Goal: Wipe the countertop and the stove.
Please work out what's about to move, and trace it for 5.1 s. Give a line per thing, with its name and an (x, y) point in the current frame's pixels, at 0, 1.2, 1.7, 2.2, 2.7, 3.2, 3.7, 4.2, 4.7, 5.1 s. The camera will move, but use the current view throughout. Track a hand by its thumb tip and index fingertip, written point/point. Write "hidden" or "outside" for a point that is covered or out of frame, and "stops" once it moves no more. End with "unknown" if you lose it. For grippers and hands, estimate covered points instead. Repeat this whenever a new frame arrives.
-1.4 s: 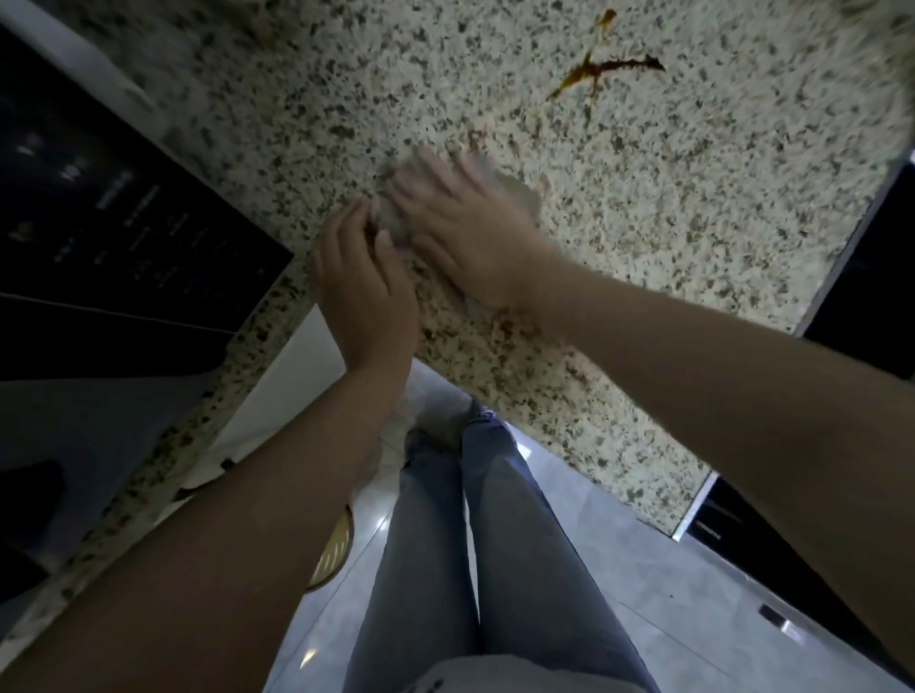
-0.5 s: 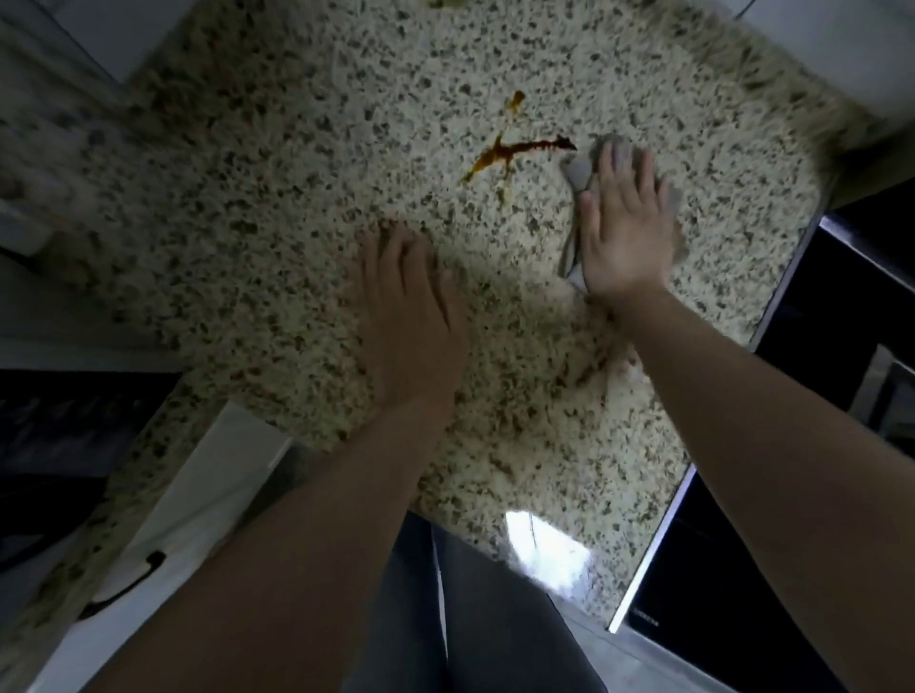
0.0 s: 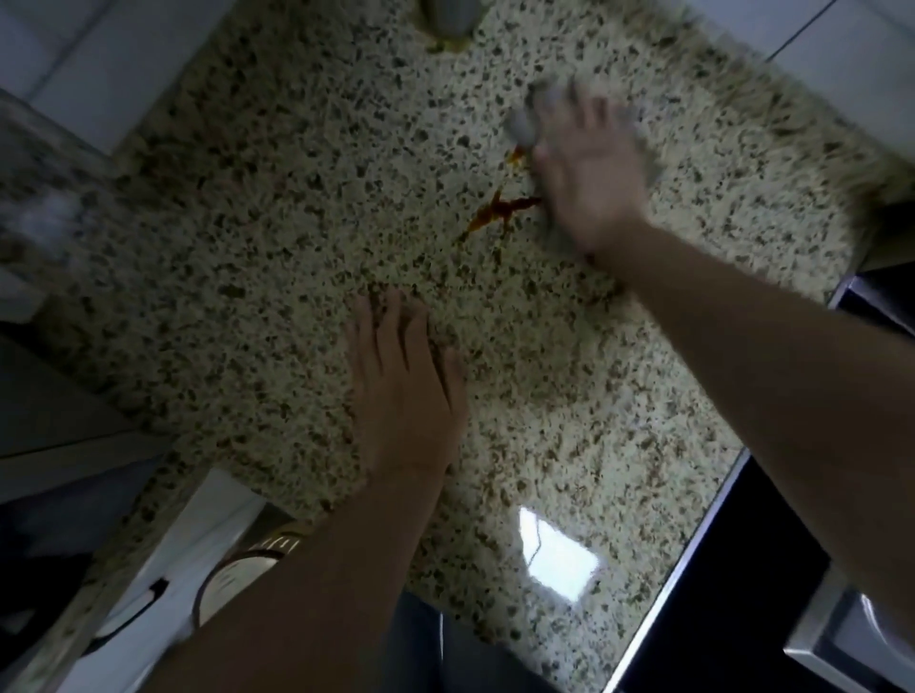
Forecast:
gray cleaning rag: (569, 154) (517, 113) (627, 110) (589, 120) (438, 105) (371, 72) (367, 84) (275, 212) (266, 374) (432, 519)
left hand: (441, 341)/(404, 304) (434, 348)/(404, 306) (435, 346)/(405, 306) (436, 342)/(408, 302) (323, 367)/(321, 325) (299, 381)/(288, 337) (301, 376)/(290, 335) (265, 396)/(243, 350) (234, 463)/(200, 422) (263, 511)/(247, 454)
right hand: (540, 177)/(546, 101) (489, 110)/(480, 54) (598, 103)/(591, 49) (548, 111)/(553, 53) (391, 105)/(379, 43) (328, 63)/outside (311, 75)/(308, 11) (216, 236)/(208, 188) (213, 421)/(191, 364) (361, 551)/(346, 491)

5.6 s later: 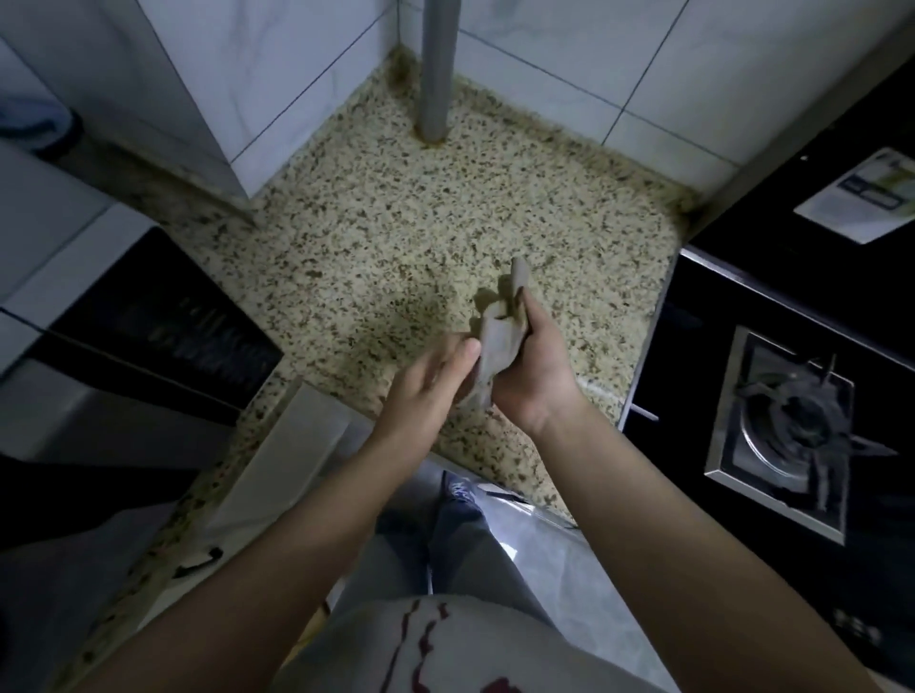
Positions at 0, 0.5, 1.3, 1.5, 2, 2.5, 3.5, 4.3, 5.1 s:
gray cleaning rag: (497, 336) (491, 341) (479, 347) (478, 331) (508, 320) (492, 365) (576, 375) (540, 417) (541, 330)
left hand: (478, 350)/(486, 349) (478, 300)/(487, 290) (507, 282)/(487, 302) (526, 276)/(486, 293) (512, 234)/(522, 245) (559, 317)/(565, 315) (515, 389)/(520, 417) (474, 371)/(494, 361) (472, 326)/(470, 300)
right hand: (526, 289)/(488, 296) (547, 318)/(574, 286) (545, 297)/(520, 304) (512, 308)/(524, 305) (552, 289)/(573, 294) (528, 341)/(531, 294) (583, 391)/(579, 409) (497, 415)/(525, 374) (507, 351)/(510, 311)

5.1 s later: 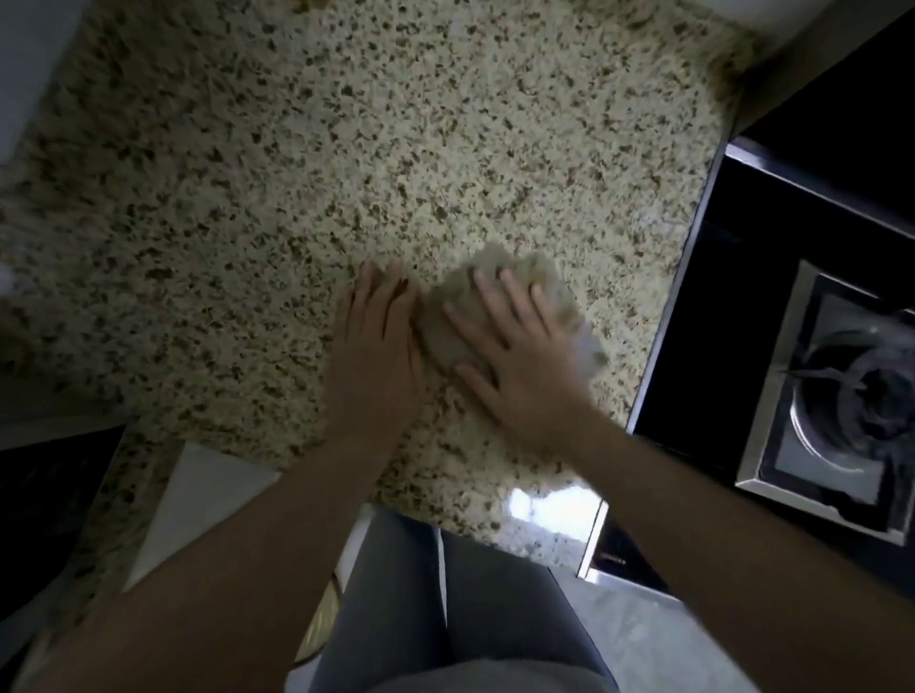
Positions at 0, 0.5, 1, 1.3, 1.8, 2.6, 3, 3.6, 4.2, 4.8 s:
gray cleaning rag: (508, 317) (483, 242) (451, 168) (459, 106) (433, 153) (623, 134) (550, 109) (397, 156) (281, 306) (230, 229)
left hand: (407, 323)/(402, 281) (405, 326)/(399, 288) (407, 328)/(401, 282) (404, 326)/(399, 282) (411, 325)/(402, 281) (411, 334)/(401, 279) (417, 329)/(404, 278) (327, 309)/(322, 277) (163, 355)/(162, 325) (168, 358)/(153, 323)
right hand: (461, 355)/(460, 292) (447, 289)/(428, 239) (426, 208)/(397, 169) (417, 120)/(412, 69) (397, 182)/(391, 134) (579, 123)/(603, 77) (506, 116)/(507, 63) (345, 179)/(331, 123) (273, 357)/(241, 308) (198, 269)/(168, 224)

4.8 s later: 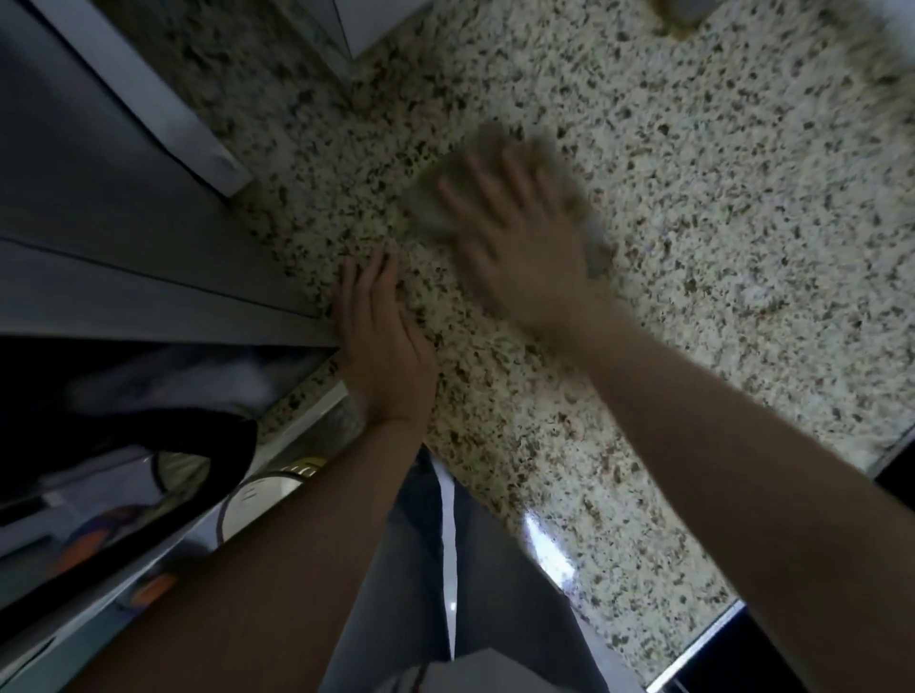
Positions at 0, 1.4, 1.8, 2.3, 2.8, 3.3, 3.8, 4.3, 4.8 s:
gray cleaning rag: (503, 212) (468, 305) (545, 470) (601, 469) (676, 506) (744, 511) (608, 626) outside outside
left hand: (389, 301)/(387, 261) (396, 319)/(374, 271) (450, 406)/(462, 367) (462, 418)/(474, 383) (533, 478)/(560, 461) (544, 485)/(578, 470) (543, 484)/(576, 458) outside outside
right hand: (458, 235)/(449, 179) (390, 358)/(388, 293) (489, 490)/(493, 434) (539, 466)/(570, 411) (626, 485)/(658, 436) (697, 492)/(730, 449) (574, 627)/(584, 582) outside outside

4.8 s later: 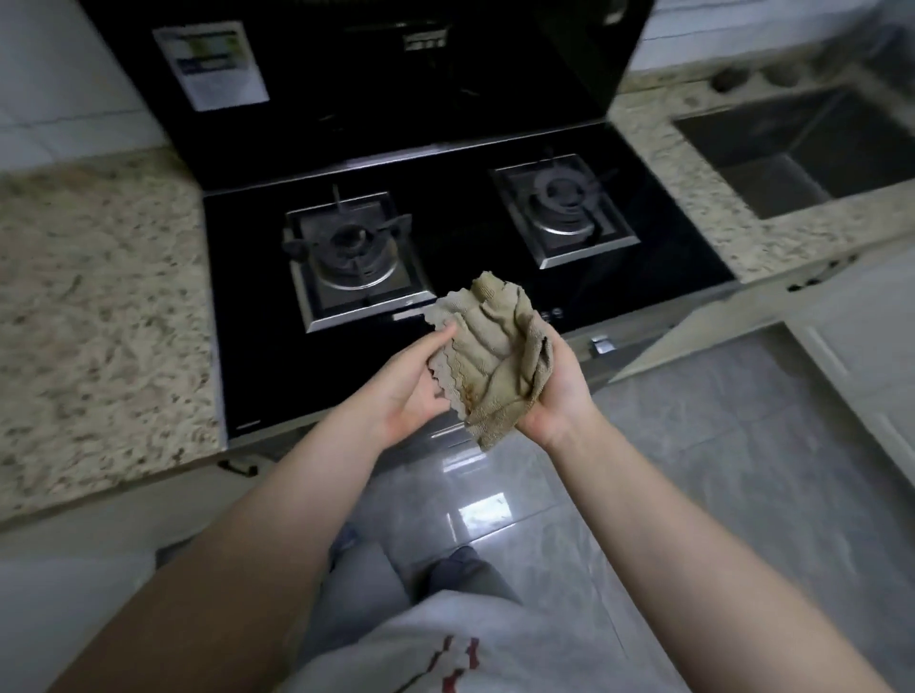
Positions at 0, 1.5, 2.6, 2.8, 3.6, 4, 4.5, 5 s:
gray cleaning rag: (489, 357) (861, 274) outside outside outside outside outside outside
left hand: (459, 328)/(477, 334) (873, 223)/(885, 223) outside outside outside outside outside outside
right hand: (512, 311)/(464, 313) (885, 293)/(895, 287) outside outside outside outside outside outside

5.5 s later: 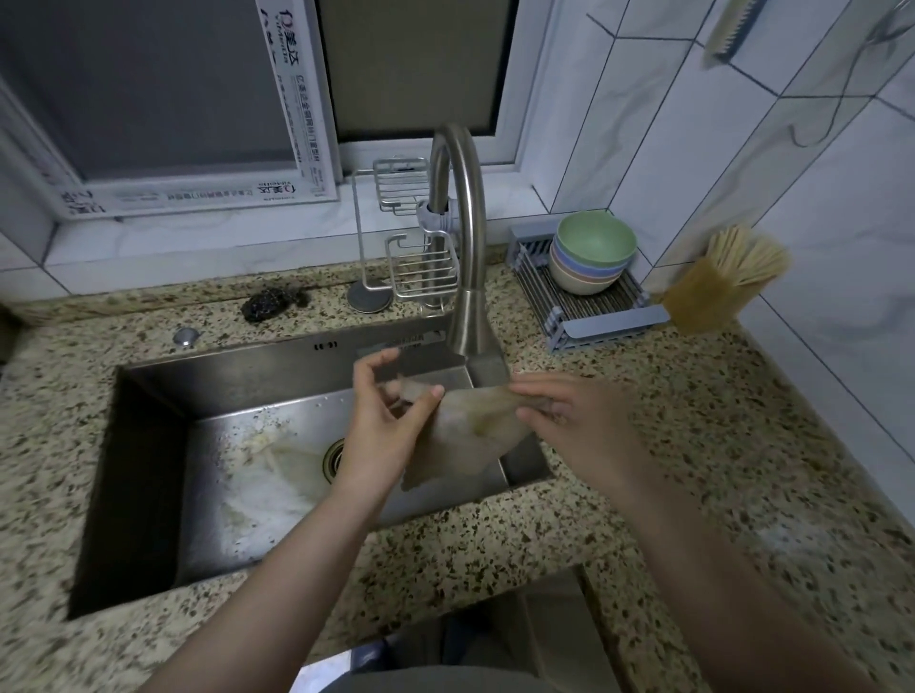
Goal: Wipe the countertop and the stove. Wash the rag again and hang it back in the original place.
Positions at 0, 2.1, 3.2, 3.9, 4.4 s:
gray cleaning rag: (465, 429) hidden (466, 406) (451, 432) (445, 425)

